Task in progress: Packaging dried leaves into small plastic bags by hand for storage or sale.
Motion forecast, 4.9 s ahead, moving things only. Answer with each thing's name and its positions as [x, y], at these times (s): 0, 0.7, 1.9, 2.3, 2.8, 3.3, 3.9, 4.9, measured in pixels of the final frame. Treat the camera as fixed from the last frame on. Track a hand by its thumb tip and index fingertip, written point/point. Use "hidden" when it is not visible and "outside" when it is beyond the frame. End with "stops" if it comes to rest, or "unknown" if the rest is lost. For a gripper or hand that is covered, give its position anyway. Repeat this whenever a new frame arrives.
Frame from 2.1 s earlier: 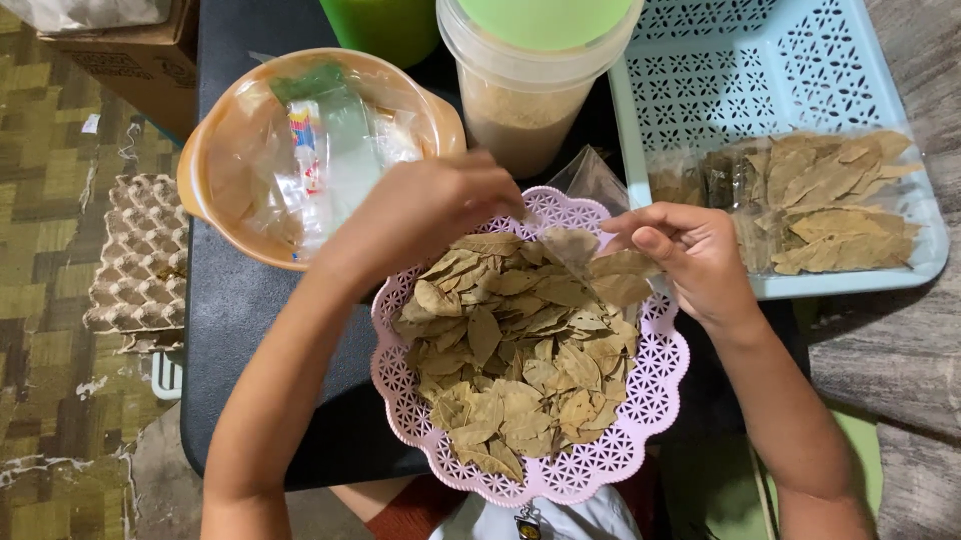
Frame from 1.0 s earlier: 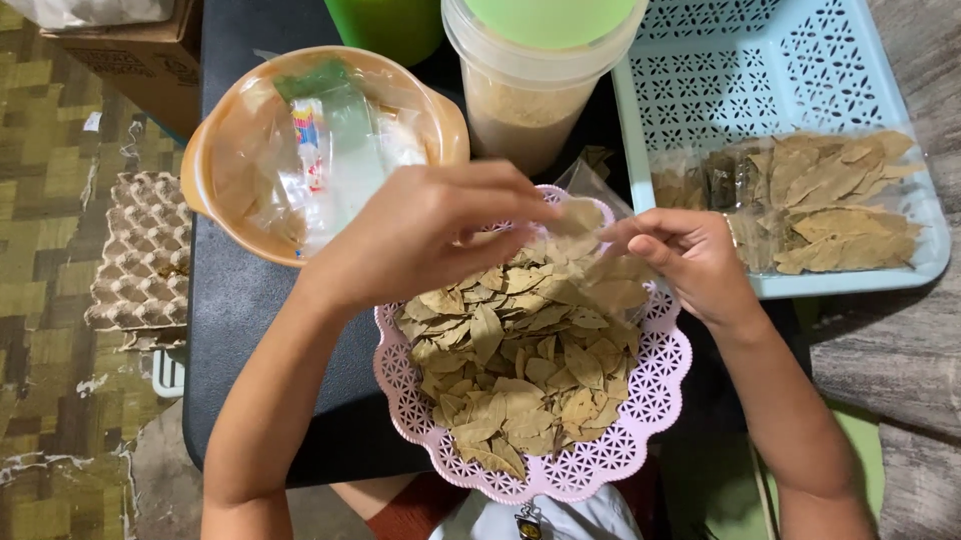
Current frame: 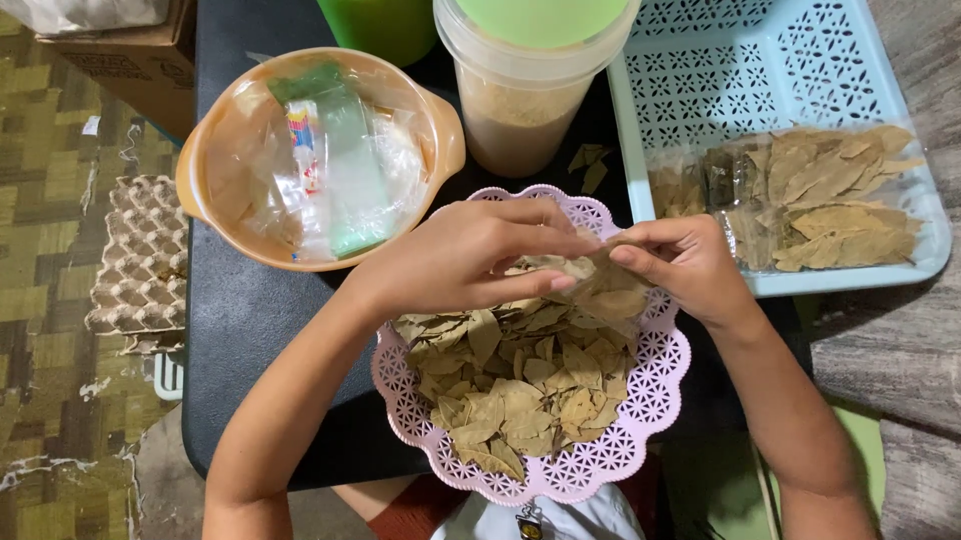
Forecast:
small clear plastic bag of bay leaves: [604, 282] [602, 268] [597, 240] [596, 241] [595, 240] [593, 247] [596, 267] [603, 271]
dried bay leaf: hidden hidden hidden hidden [493, 207] [531, 214] [563, 239] [576, 244]
left hand: [566, 283]/[602, 250] [549, 241]/[569, 238] [480, 357]/[487, 317] [475, 321]/[486, 312] [478, 188]/[449, 192] [499, 212]/[483, 216] [552, 256]/[537, 260] [568, 274]/[551, 268]
right hand: [612, 257]/[602, 243] [618, 248]/[607, 238] [624, 228]/[616, 218] [622, 226]/[614, 215] [625, 232]/[613, 220] [620, 241]/[604, 224] [605, 258]/[591, 238] [596, 254]/[586, 241]

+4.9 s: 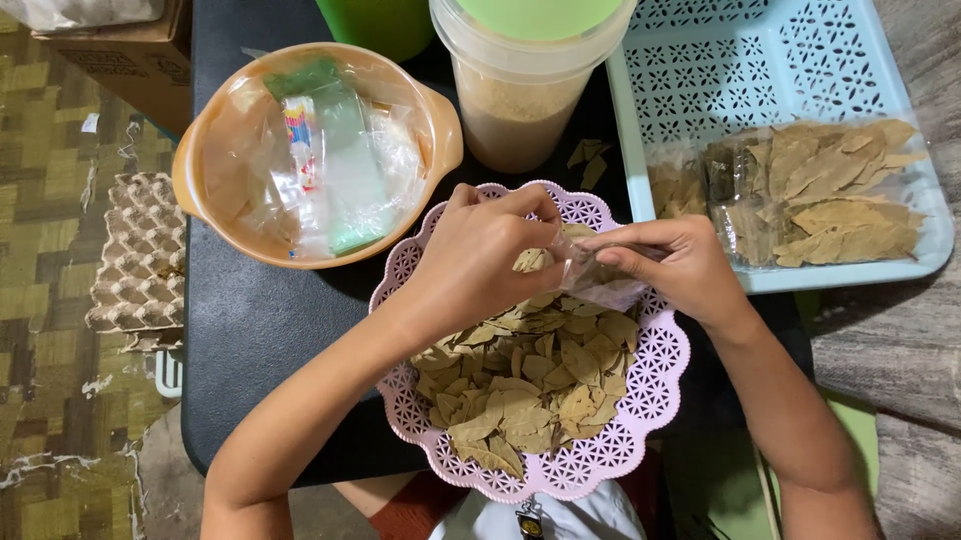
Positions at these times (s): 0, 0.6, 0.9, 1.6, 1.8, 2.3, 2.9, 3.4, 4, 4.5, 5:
small clear plastic bag of bay leaves: [601, 270] [602, 268] [608, 271] [607, 270] [609, 273] [607, 271] [608, 272] [601, 245] [601, 235] stops
left hand: [566, 274]/[549, 268] [571, 233]/[565, 255] [584, 265]/[595, 264] [578, 253]/[591, 253] [584, 263]/[609, 245] [578, 259]/[603, 246] [582, 270]/[602, 266] [539, 187]/[518, 212] [516, 370]/[502, 355] [530, 332]/[522, 327] [525, 309]/[508, 305]
right hand: [594, 253]/[584, 240] [614, 243]/[604, 226] [613, 241]/[597, 229] [612, 243]/[598, 227] [610, 244]/[596, 228] [609, 242]/[598, 227] [609, 245]/[597, 231] [623, 228]/[609, 219] [625, 219]/[610, 214] stops

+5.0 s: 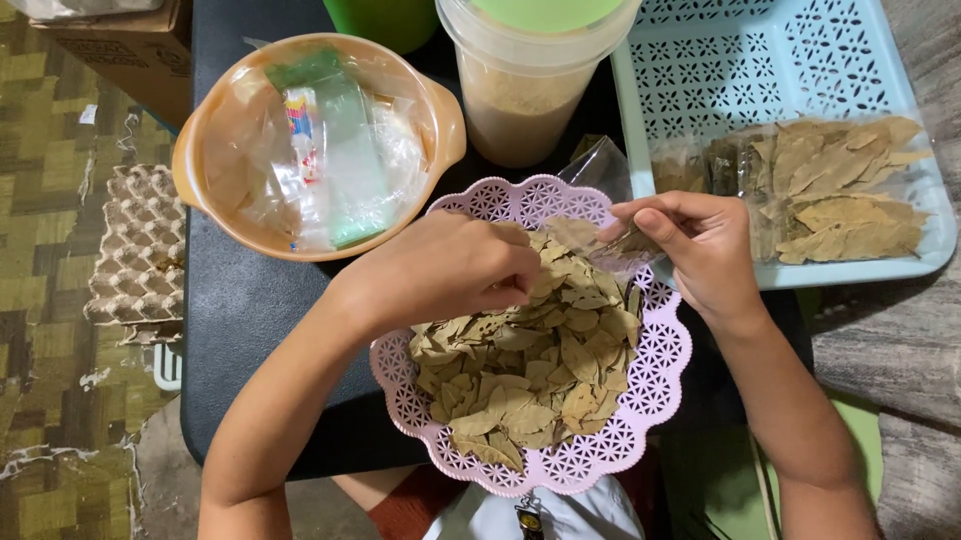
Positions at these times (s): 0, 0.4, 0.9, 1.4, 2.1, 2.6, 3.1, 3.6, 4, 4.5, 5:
pointed dried bay leaf: hidden hidden hidden [545, 273] [555, 188] [573, 177] [592, 226] [596, 226] [602, 234] stops
left hand: [526, 302]/[509, 298] [526, 366]/[511, 356] [525, 324]/[516, 326] [517, 263]/[511, 265] [528, 173]/[510, 198] [538, 175]/[529, 194] [539, 201]/[523, 211] [551, 233]/[559, 218] [556, 239]/[573, 230] [517, 164]/[511, 191] [519, 380]/[492, 361]

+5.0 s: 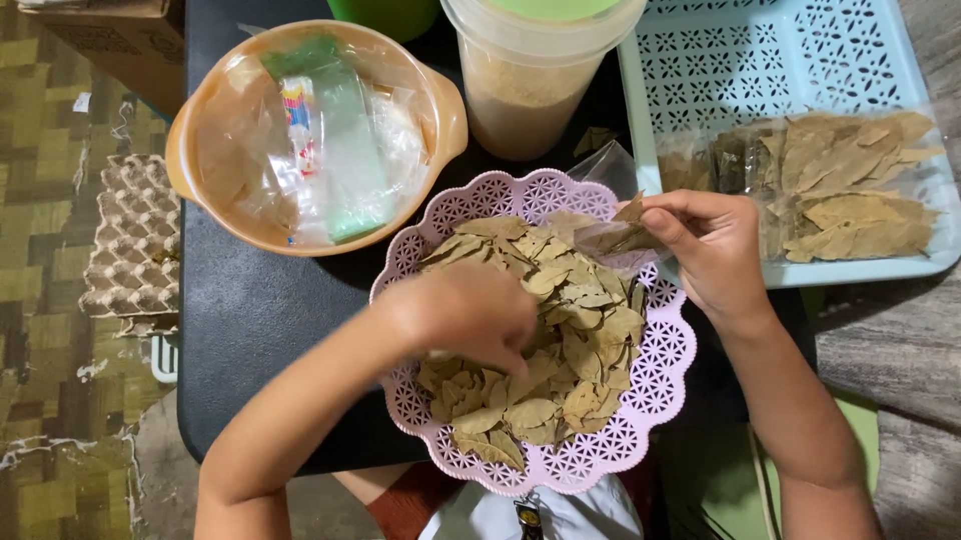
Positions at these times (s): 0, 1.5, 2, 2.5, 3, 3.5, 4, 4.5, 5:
broad dried bay leaf: hidden [557, 285] [543, 155] [535, 153] [536, 156] [580, 201] [597, 200] [586, 204] [609, 219]
left hand: [523, 379]/[495, 360] [564, 297]/[574, 278] [508, 151]/[506, 150] [498, 137]/[495, 112] [494, 139]/[497, 123] [562, 201]/[548, 191] [548, 179]/[550, 185] [545, 187]/[527, 201] [569, 205]/[572, 208]
right hand: [639, 207]/[637, 200] [644, 217]/[639, 202] [642, 219]/[633, 207] [642, 220]/[636, 202] [640, 219]/[632, 207] [638, 225]/[629, 210] [640, 225]/[633, 209] [639, 225]/[633, 211] [636, 232]/[628, 222]

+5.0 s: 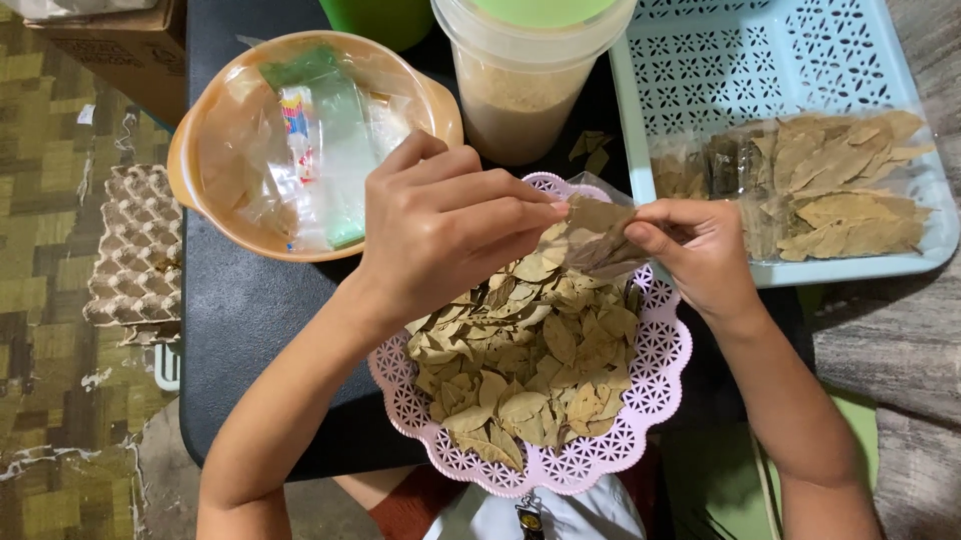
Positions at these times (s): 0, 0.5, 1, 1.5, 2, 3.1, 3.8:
broad dried bay leaf: [596, 219] [601, 227] [603, 230] [613, 235] [617, 218] [627, 206] [626, 205]
left hand: [557, 206]/[559, 209] [570, 217]/[571, 219] [564, 206]/[550, 222] [585, 220]/[565, 220] [549, 236]/[509, 240] [481, 317]/[476, 314] [571, 337]/[615, 335]
right hand: [627, 233]/[619, 223] [623, 236]/[614, 222] [619, 247]/[611, 232] [618, 248]/[608, 233] [626, 231]/[616, 220] [622, 210]/[622, 215] [625, 211]/[624, 217]

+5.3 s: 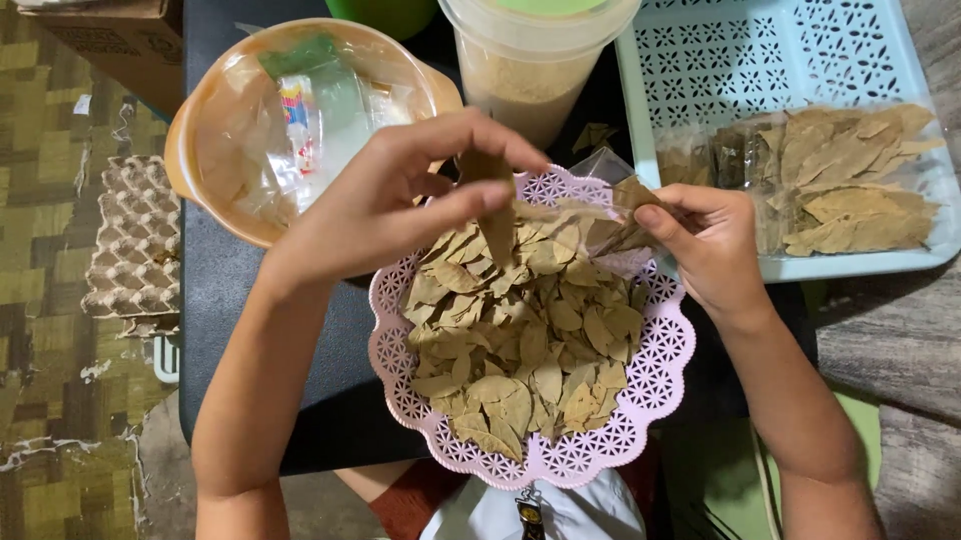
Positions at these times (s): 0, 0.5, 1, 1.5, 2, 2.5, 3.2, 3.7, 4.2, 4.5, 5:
long dried bay leaf: [491, 207] [506, 148] [544, 189] [570, 220] [592, 234] [601, 236] hidden hidden hidden hidden hidden
left hand: [513, 196]/[544, 175] [493, 133]/[504, 81] [533, 177]/[533, 137] [553, 195]/[555, 191] [559, 218]/[569, 208] [569, 223]/[586, 204] [514, 348]/[515, 334] [517, 351]/[523, 352] [516, 349]/[491, 316] [477, 343]/[476, 295] [482, 327]/[484, 313]

